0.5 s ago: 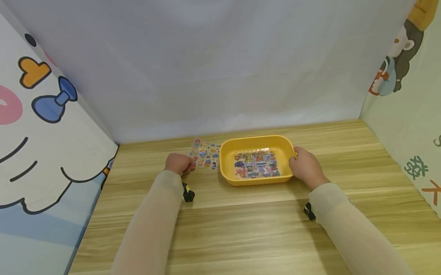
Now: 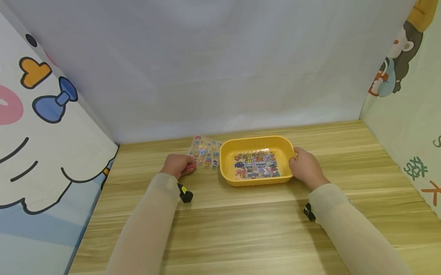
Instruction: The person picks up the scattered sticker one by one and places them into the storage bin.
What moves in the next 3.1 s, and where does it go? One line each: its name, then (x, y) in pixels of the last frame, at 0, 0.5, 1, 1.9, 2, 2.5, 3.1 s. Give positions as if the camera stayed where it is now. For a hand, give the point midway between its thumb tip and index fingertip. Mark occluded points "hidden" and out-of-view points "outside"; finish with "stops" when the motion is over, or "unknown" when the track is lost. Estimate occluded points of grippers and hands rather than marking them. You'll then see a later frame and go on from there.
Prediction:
clear sheet of colorful stickers: (205, 152) (204, 143) (215, 141) (251, 149) (253, 150) (255, 158) (253, 165)
left hand: (193, 157) (193, 151) (203, 150) (232, 155) (234, 155) (237, 162) (226, 163)

